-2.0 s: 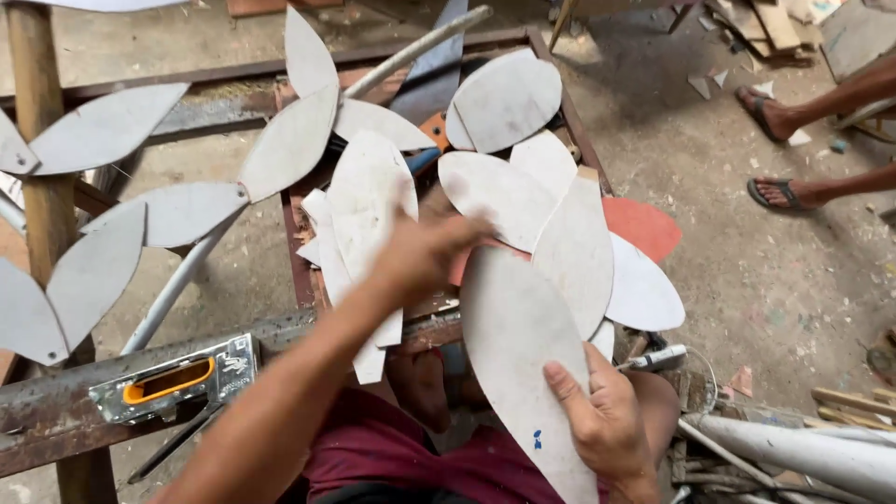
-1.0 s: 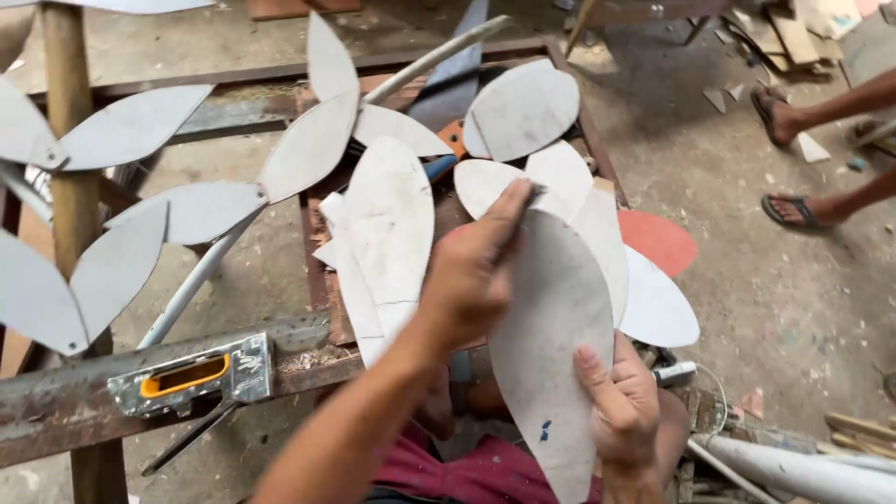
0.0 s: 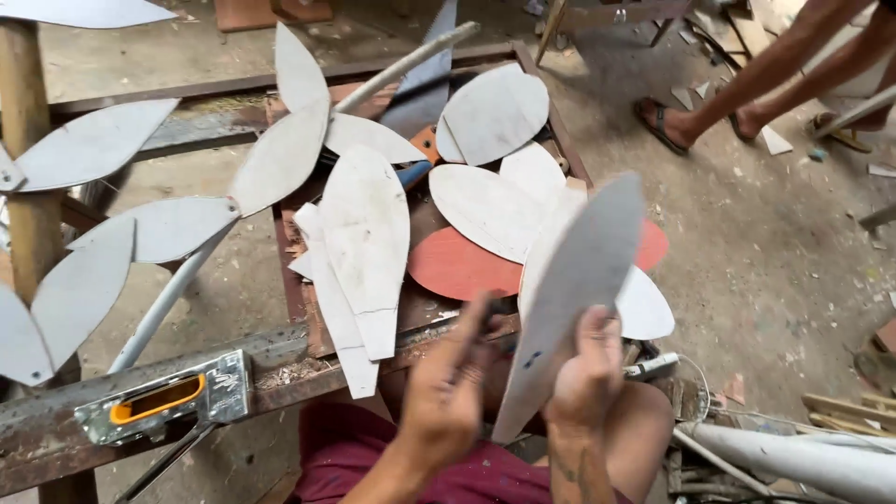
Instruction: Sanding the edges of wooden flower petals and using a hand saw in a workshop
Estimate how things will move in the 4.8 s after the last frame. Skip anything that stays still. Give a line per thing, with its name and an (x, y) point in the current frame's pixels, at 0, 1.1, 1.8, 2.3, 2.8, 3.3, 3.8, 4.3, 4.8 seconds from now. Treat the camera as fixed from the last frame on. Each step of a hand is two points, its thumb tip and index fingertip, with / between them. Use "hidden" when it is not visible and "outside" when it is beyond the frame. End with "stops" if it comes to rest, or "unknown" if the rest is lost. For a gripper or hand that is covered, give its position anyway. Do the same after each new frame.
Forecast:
long white petal with blue mark: (574, 287) (525, 327) (504, 342) (504, 358) (509, 357) (539, 315) (537, 326) stops
folded black sandpaper: (479, 325) (554, 331) (411, 236) (543, 316) (492, 277) (539, 258) (541, 239) (511, 238) (514, 295)
left hand: (484, 355)/(479, 302) (517, 360)/(550, 316) (424, 262)/(415, 212) (496, 348)/(533, 317) (487, 288)/(521, 263) (502, 314)/(546, 271) (519, 284)/(554, 262) (523, 266)/(525, 261) (493, 317)/(524, 282)
right hand: (600, 313)/(605, 291) (573, 352)/(474, 370) (513, 385)/(487, 364) (524, 422)/(504, 373) (523, 429)/(482, 399) (535, 352)/(524, 344) stops

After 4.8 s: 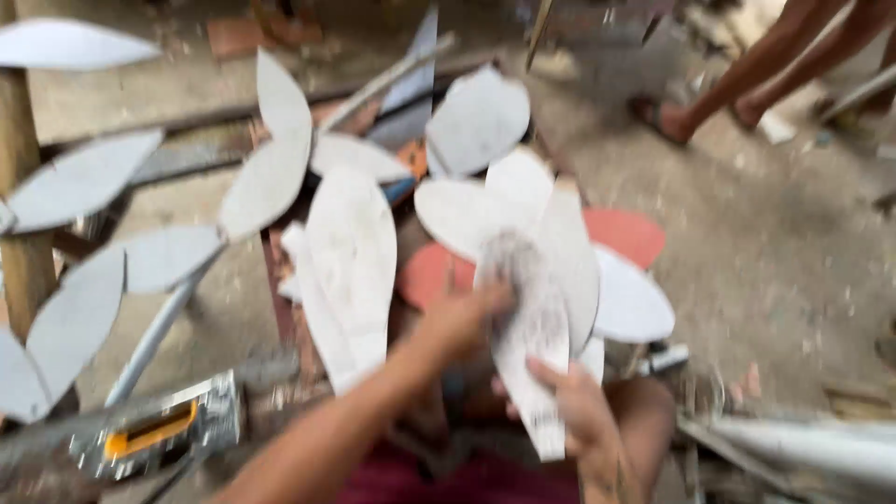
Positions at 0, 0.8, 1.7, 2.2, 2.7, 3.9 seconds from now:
long white petal with blue mark: (528, 325) (537, 321) (653, 339) (592, 321) (590, 277) (537, 337)
folded black sandpaper: (504, 294) (503, 279) (444, 195) (565, 277) (616, 362) (536, 218)
left hand: (483, 318)/(514, 280) (494, 348)/(513, 303) (429, 199)/(434, 175) (524, 334)/(556, 280) (564, 413)/(615, 383) (517, 279)/(560, 260)
right hand: (523, 352)/(513, 351) (568, 334)/(529, 344) (668, 382)/(615, 379) (655, 383)/(643, 358) (685, 331)/(601, 299) (552, 384)/(539, 363)

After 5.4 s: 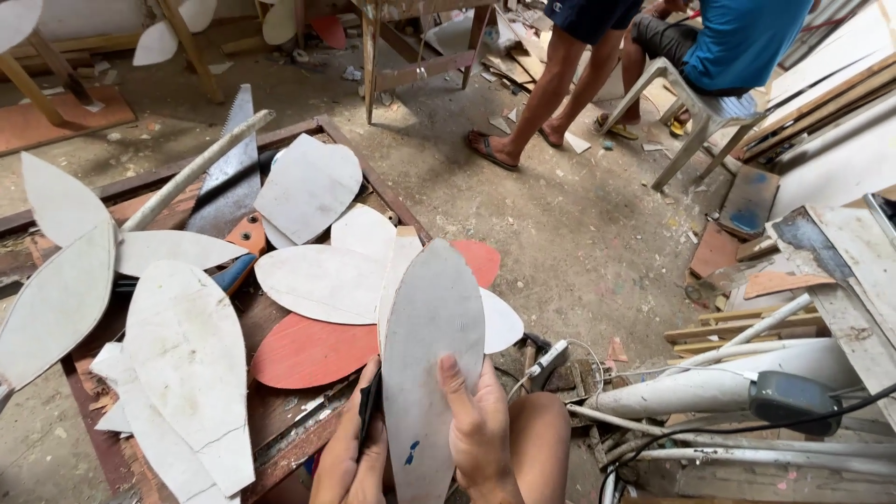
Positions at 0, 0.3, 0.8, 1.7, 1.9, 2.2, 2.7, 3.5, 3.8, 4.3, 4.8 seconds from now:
long white petal with blue mark: (433, 357) (394, 376) (466, 321) (433, 336) (383, 427) (391, 413) (362, 380) (387, 430) (384, 447) (383, 422) (374, 410)
folded black sandpaper: (370, 399) (344, 294) (416, 392) (385, 343) (354, 264) (330, 289) (341, 309) (359, 340) (385, 365) (251, 296) (254, 369)
left hand: (374, 409)/(371, 351) (362, 346)/(354, 287) (414, 405)/(387, 333) (394, 390)/(355, 315) (350, 288)/(334, 238) (328, 311)/(334, 278) (374, 422)/(400, 356) (329, 350)/(359, 329) (359, 412)/(408, 402) (239, 331)/(261, 305) (246, 427)/(233, 360)
right hand: (446, 359)/(443, 330) (415, 391)/(421, 356) (469, 340)/(479, 317) (458, 338)/(456, 314) (406, 407)/(396, 373) (411, 416)/(398, 372) (403, 467)/(393, 413) (423, 485)/(413, 441) (418, 477)/(401, 461) (453, 476)/(434, 447) outside/(409, 475)

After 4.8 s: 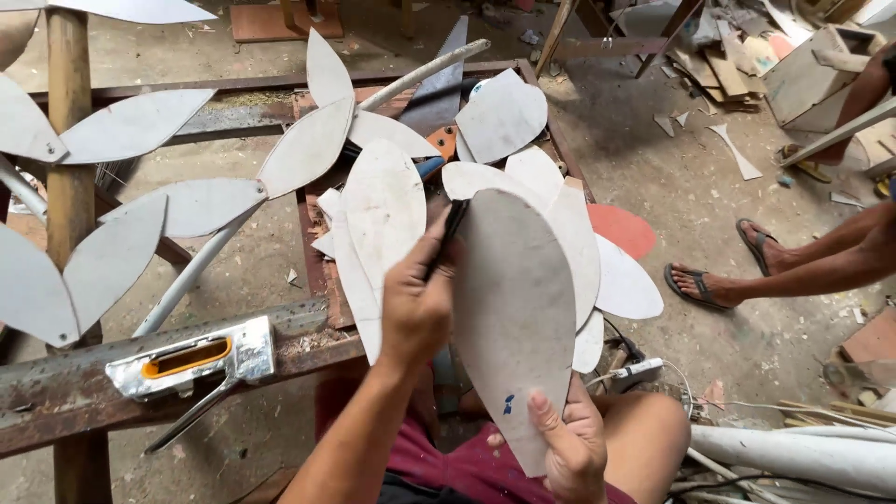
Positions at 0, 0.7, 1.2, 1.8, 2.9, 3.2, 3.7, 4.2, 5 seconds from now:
long white petal with blue mark: (515, 308) (605, 374) (657, 310) (686, 333) (583, 251) (566, 244) (566, 244) (564, 243) (475, 175)
folded black sandpaper: (448, 231) (522, 367) (401, 224) hidden hidden (396, 226) stops
short wide white petal: (501, 119) (501, 119) (501, 119) (517, 106) (427, 212) (487, 218) (673, 340) (688, 377) (675, 363)
long white petal with brown tip: (574, 252) (574, 252) (574, 252) (574, 252) (574, 252) (574, 252) (574, 252) (574, 252) (496, 185)
left hand: (449, 263)/(454, 210) (527, 391)/(538, 349) (425, 241)/(405, 179) (489, 132)/(468, 99) (374, 221)/(354, 209) (441, 244)/(426, 220) (527, 274)/(524, 260) (575, 346)/(546, 267) (429, 210)/(424, 187)
right hand: (537, 394)/(533, 369) (622, 403)/(625, 379) (687, 340)/(673, 338) (702, 354)/(696, 344) (620, 279)/(617, 280) (602, 268)/(611, 262) (696, 328)/(720, 303) (741, 325)/(702, 291) (711, 300)/(666, 268)

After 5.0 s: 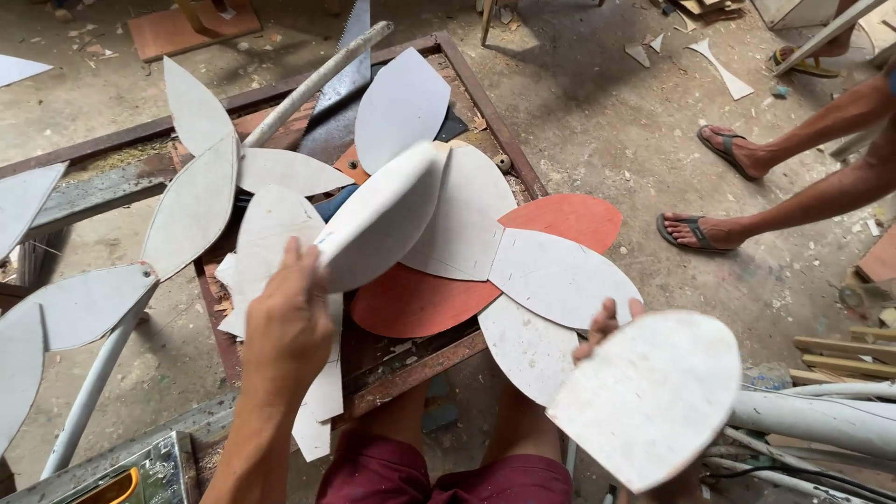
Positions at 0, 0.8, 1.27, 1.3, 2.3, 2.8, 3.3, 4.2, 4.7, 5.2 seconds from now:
long white petal with blue mark: (378, 217) (536, 352) (515, 381) (514, 382) (519, 384) (506, 416) (507, 419) (525, 410) (547, 414) (572, 354)
short wide white petal: (651, 396) hidden hidden hidden (549, 378) (536, 406) (530, 410) (548, 402) (569, 407) (594, 346)
long white petal with brown tip: (399, 231) (381, 217) stops
left hand: (325, 279)/(317, 247) (421, 406)/(433, 377) (456, 424)/(442, 357) (458, 424)/(444, 358) (484, 449)/(469, 384) (451, 425)/(453, 374) (442, 419)/(453, 391) (475, 474)/(462, 376) (486, 431)/(486, 363) (513, 338)/(518, 329)
right hand: (684, 317)/(628, 280) (659, 338)/(615, 287) (613, 356)/(631, 304) (614, 355)/(629, 304) (618, 374)/(632, 323) (600, 405)/(639, 345) (589, 391)/(619, 344) (618, 373)/(638, 337) (644, 379)/(670, 343) (663, 347)/(684, 320)

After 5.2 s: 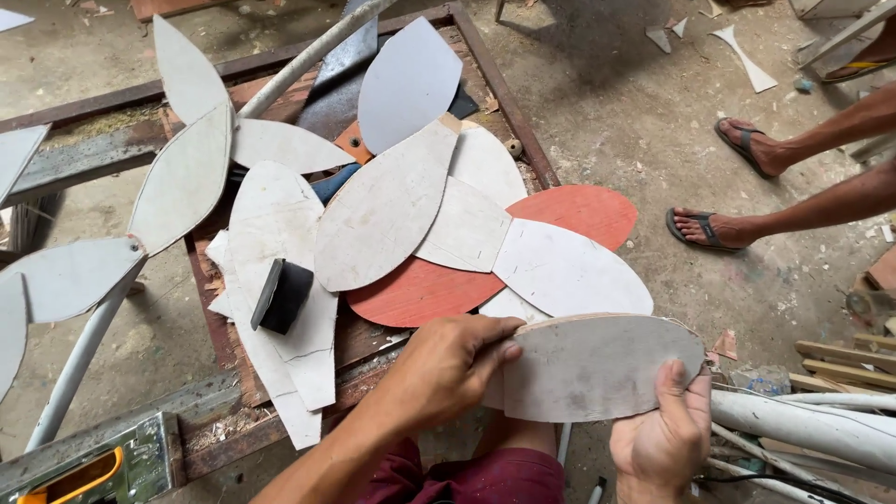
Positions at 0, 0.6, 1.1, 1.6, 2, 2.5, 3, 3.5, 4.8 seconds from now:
long white petal with blue mark: (577, 370) (628, 367) (599, 353) (562, 359) (608, 312) (636, 299) (502, 186) (474, 188) (570, 280)
short wide white petal: (602, 367) (656, 368) (626, 354) (586, 352) (637, 306) (676, 296) (529, 173) (494, 176) (600, 283)
long white petal with brown tip: (385, 210) (385, 210) (391, 196) (283, 306) (296, 401) (354, 338) (239, 334) (227, 340) (305, 159)
white and red wooden flower: (503, 246) (503, 246) (503, 246) (503, 246) (536, 233) (593, 197) (441, 92) (405, 125) (410, 129)
left hand: (516, 352)/(522, 342) (388, 268)/(376, 236) (384, 206)/(355, 158) (236, 332)/(222, 290) (264, 410)/(244, 358) (317, 345)/(297, 291) (194, 377)/(146, 341) (182, 387)/(132, 357) (249, 127)/(225, 91)
right hand: (673, 367)/(696, 339) (717, 371)/(732, 369) (682, 359)/(678, 333) (643, 321)/(645, 296) (696, 287)/(701, 271) (736, 282)/(730, 252) (581, 148)/(587, 138) (537, 142)/(537, 129) (648, 299)/(646, 301)

